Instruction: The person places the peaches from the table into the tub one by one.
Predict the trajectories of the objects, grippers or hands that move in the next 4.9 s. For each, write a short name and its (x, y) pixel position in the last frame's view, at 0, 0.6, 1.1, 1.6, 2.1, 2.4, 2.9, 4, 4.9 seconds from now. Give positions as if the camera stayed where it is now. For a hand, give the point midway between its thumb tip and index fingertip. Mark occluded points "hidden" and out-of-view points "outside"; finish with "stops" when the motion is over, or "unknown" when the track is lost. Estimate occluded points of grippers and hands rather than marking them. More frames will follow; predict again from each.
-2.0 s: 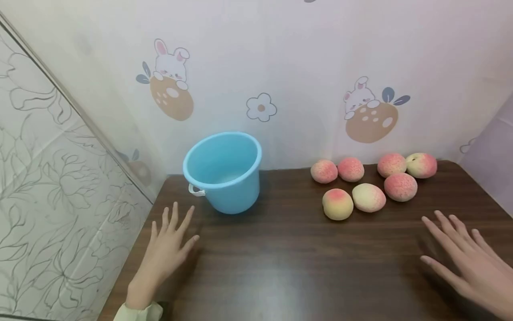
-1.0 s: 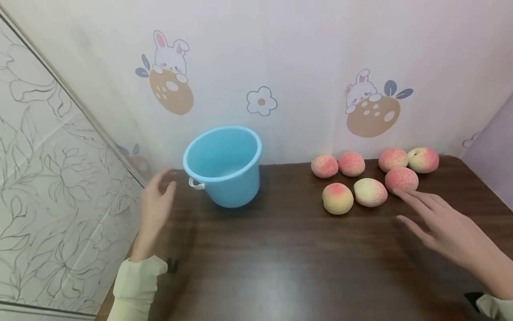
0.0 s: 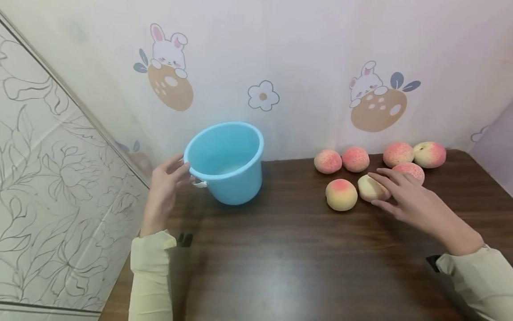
light blue plastic tub: (227, 163) (227, 166) (230, 175) (235, 183) stops
pale yellow peach with pink tip: (374, 187) (373, 187) (373, 188) (377, 185) (366, 167) (347, 155) (304, 144) (252, 162) (248, 185)
left hand: (194, 159) (195, 162) (196, 171) (200, 178) stops
right hand: (382, 191) (374, 190) (374, 190) (378, 186) (366, 171) (348, 157) (305, 144) (253, 166) (251, 190)

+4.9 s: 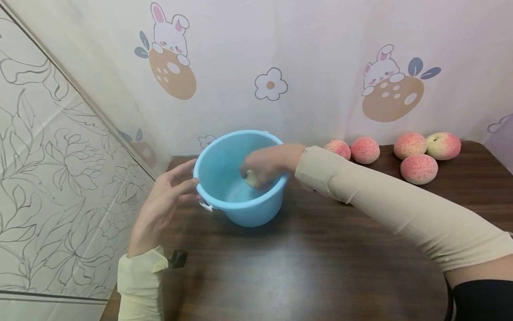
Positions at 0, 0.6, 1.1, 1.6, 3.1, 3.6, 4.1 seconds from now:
pale yellow peach with pink tip: (255, 177) (261, 192) stops
right hand: (257, 183) (267, 198) (265, 199) (261, 195) (284, 138) (311, 132) (324, 142)

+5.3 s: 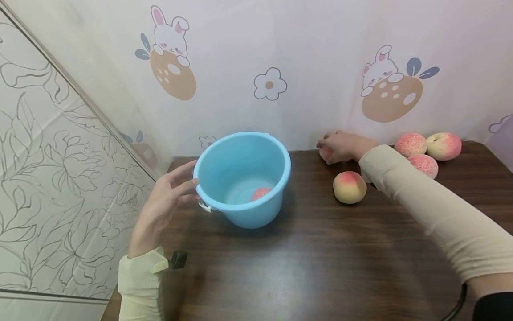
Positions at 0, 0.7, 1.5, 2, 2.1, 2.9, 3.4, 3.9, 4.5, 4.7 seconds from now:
speckled pink and cream peach: (330, 152) (329, 153) (327, 152) (322, 146) (320, 143) (298, 129) (288, 123) (264, 134) (251, 157) (252, 162)
right hand: (331, 155) (330, 159) (328, 156) (323, 149) (320, 147) (298, 130) (285, 123) (261, 136) (251, 163) (255, 167)

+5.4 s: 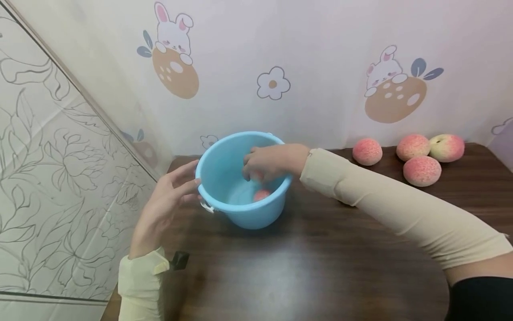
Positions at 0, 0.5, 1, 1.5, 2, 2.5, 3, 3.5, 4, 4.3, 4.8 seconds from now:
right hand: (262, 182) (262, 186) (260, 187) (258, 180) (250, 162) (269, 144) (302, 134) (337, 133) (359, 139) (365, 142) (362, 150)

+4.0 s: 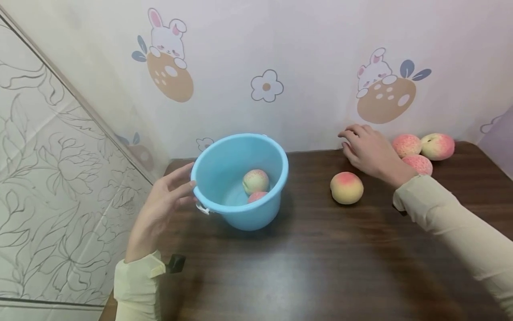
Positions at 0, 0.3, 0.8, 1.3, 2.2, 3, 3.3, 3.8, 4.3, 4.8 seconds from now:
rosy pink peach: (359, 151) (359, 151) (356, 151) (356, 149) (327, 138) (282, 130) (266, 133) (243, 148) (236, 166) (233, 174)
right hand: (351, 139) (358, 142) (355, 151) (355, 153) (325, 142) (277, 137) (262, 142) (240, 159) (234, 175) (233, 182)

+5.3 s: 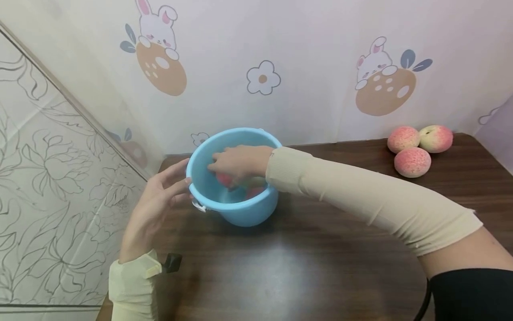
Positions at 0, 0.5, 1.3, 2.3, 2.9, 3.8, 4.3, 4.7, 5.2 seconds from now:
rosy pink peach: (227, 177) (227, 182) (232, 194) stops
right hand: (225, 183) (229, 188) (232, 178) (262, 152) (295, 150) (329, 168) (336, 175) stops

